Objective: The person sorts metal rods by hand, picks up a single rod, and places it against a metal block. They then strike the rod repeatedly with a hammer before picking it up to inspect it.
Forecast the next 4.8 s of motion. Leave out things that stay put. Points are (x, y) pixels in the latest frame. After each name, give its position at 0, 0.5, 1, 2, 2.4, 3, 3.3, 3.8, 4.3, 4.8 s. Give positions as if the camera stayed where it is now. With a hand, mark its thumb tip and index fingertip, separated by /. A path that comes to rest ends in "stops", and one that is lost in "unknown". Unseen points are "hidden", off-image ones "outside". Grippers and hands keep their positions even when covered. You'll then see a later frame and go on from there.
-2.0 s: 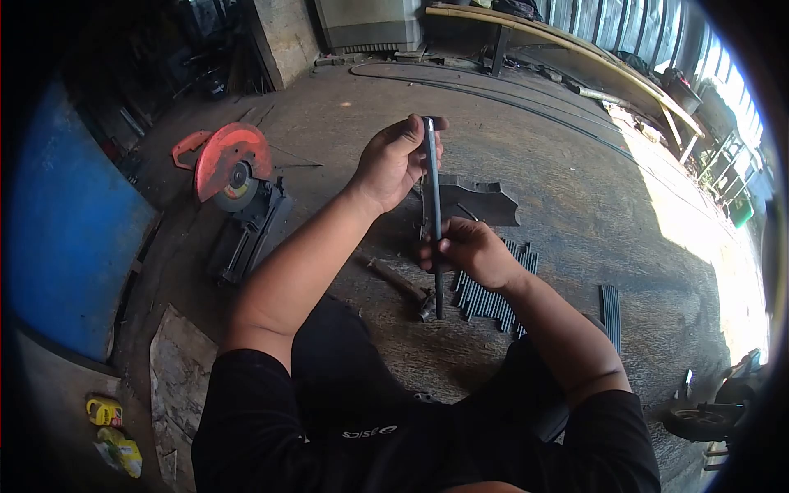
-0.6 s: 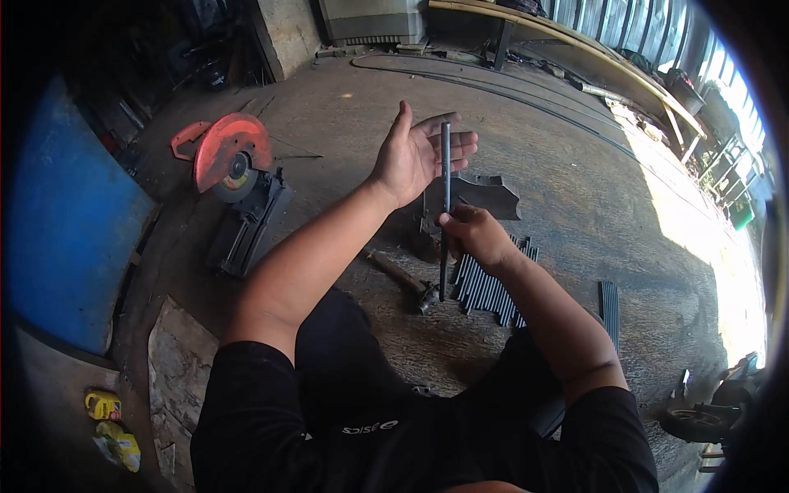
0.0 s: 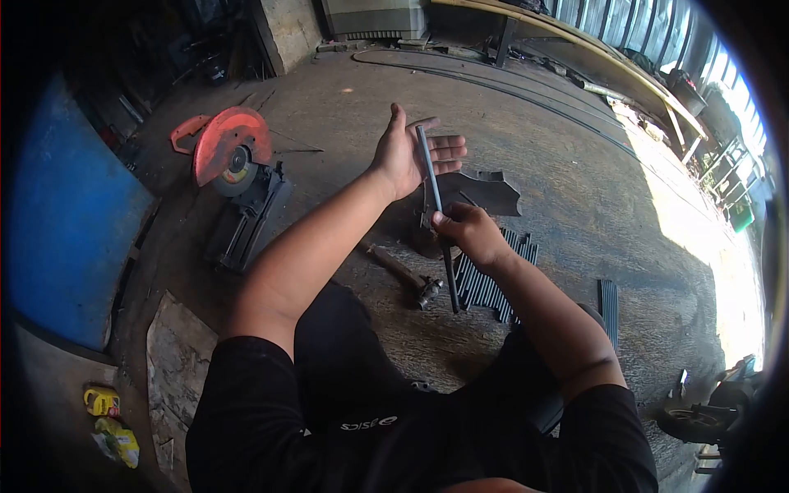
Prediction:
short grey metal rod: (439, 216) (417, 222) (395, 287) (417, 276) (490, 265) (466, 170) (462, 179) (448, 180) (463, 177) (464, 177)
ball-peen hammer with wooden handle: (402, 271) (402, 271) (407, 268) (439, 256) (568, 200) (567, 162) (517, 164) (494, 177) (493, 179) (497, 102)
left hand: (399, 103)/(445, 122) (421, 196)/(418, 203) (396, 258)/(390, 270) (427, 251)/(419, 267) (499, 275)/(480, 260) (461, 175)/(457, 174) (456, 180)/(450, 183) stops
right hand: (434, 215)/(438, 227) (422, 213)/(430, 224) (405, 280)/(402, 291) (440, 255)/(425, 255) (559, 164)/(552, 171) (538, 158)/(540, 173) (506, 159)/(509, 179) (498, 158)/(495, 187) (503, 157)/(502, 181) (553, 95)/(523, 115)

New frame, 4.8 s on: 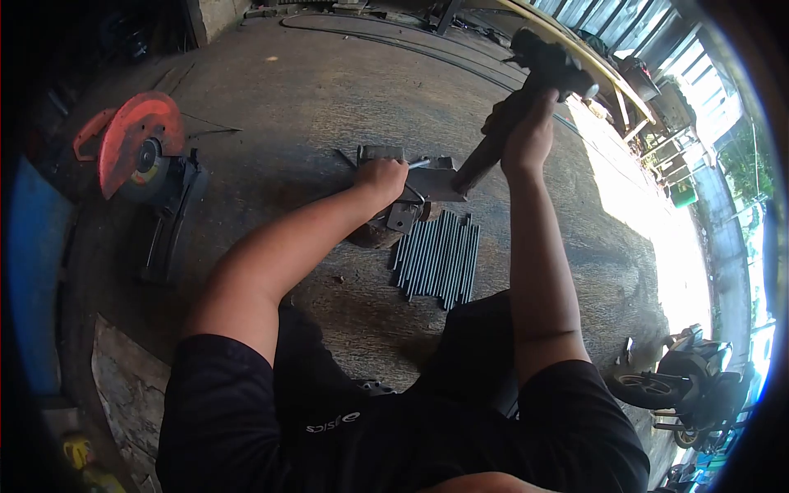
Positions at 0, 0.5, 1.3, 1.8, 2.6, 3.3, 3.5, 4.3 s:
ball-peen hammer with wooden handle: (514, 113) (493, 137) (491, 143) (501, 140) (484, 152) (466, 183) (463, 194) (490, 141)
right hand: (549, 92)/(502, 108) (522, 101)/(484, 124) (521, 128)/(482, 139) (538, 107)/(496, 127) (503, 132)/(481, 146) (467, 141)/(456, 177) (461, 151)/(452, 183) (518, 101)/(482, 126)

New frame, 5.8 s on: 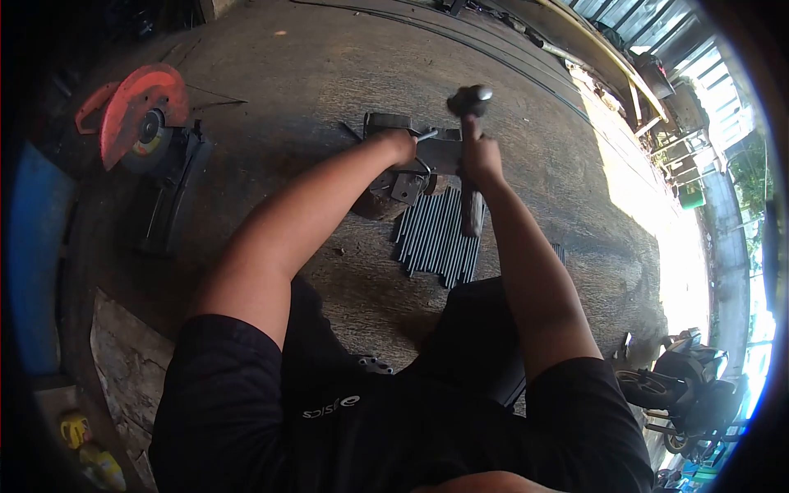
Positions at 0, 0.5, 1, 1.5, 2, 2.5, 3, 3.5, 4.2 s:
ball-peen hammer with wooden handle: (471, 157) (516, 94) (480, 137) (475, 168) (469, 166) (519, 111) (512, 113) (474, 157) (479, 149)
right hand: (467, 115)/(469, 146) (551, 64)/(511, 82) (489, 93)/(473, 126) (470, 132)/(465, 162) (460, 131)/(464, 164) (535, 100)/(503, 111) (543, 88)/(507, 107) (484, 117)/(469, 147) (484, 112)/(471, 146)

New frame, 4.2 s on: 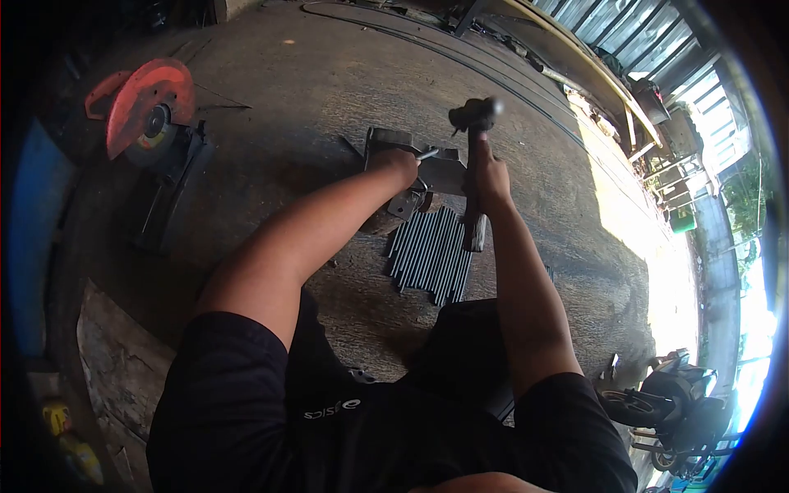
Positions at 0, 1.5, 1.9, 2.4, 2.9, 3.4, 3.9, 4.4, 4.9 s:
ball-peen hammer with wooden handle: (476, 170) (507, 133) (472, 182) (464, 190) (485, 155) (500, 126) (495, 154) (468, 188) (466, 185)
right hand: (483, 135)/(468, 166) (525, 113)/(491, 131) (474, 146)/(463, 176) (465, 157)/(456, 187) (493, 129)/(479, 156) (516, 108)/(488, 130) (518, 122)/(495, 143) (467, 161)/(462, 188) (457, 162)/(462, 192)

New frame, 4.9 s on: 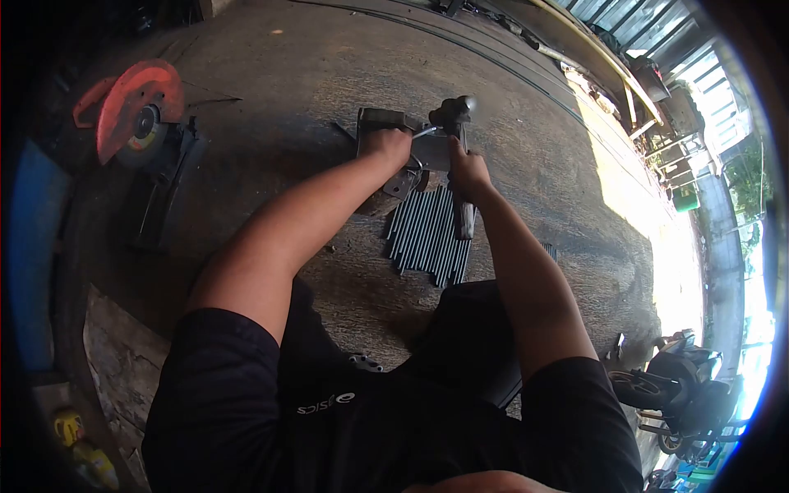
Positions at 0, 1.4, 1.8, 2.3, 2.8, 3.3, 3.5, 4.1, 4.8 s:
ball-peen hammer with wooden handle: (460, 163) (472, 162) (495, 123) (507, 94) (468, 146) (464, 163) (493, 124) (475, 129) (487, 116)
left hand: (408, 144)/(400, 145) (415, 138)/(396, 146) (412, 134)/(400, 156) (412, 134)/(400, 159) (413, 139)/(398, 163) (415, 136)/(403, 156) (413, 138)/(402, 161) (418, 147)/(402, 152) (415, 142)/(402, 145)
right hand: (450, 139)/(456, 169) (478, 127)/(466, 156) (517, 104)/(488, 121) (527, 74)/(501, 103) (476, 111)/(462, 139) (458, 135)/(459, 163) (510, 95)/(487, 126) (481, 99)/(469, 133) (497, 87)/(480, 117)

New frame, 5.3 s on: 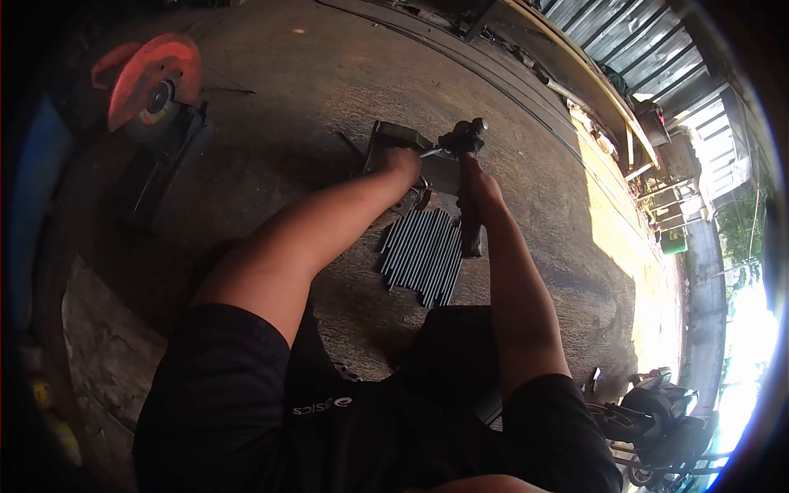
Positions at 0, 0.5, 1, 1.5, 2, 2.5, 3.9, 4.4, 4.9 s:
ball-peen hammer with wooden handle: (469, 182) (464, 186) (538, 129) (492, 163) (477, 193) (466, 196) (468, 192) (474, 192) (476, 185)
left hand: (416, 164)/(404, 164) (417, 161)/(407, 161) (414, 161)/(401, 161) (414, 162)/(405, 161) (414, 159)/(404, 158) (416, 164)/(399, 163) (428, 150)/(402, 154) stops
right hand: (468, 156)/(460, 185) (466, 164)/(464, 194) (564, 108)/(527, 123) (502, 134)/(483, 163) (473, 158)/(474, 186) (474, 171)/(455, 192) (479, 163)/(463, 175) (484, 170)/(472, 187) (472, 172)/(470, 176)

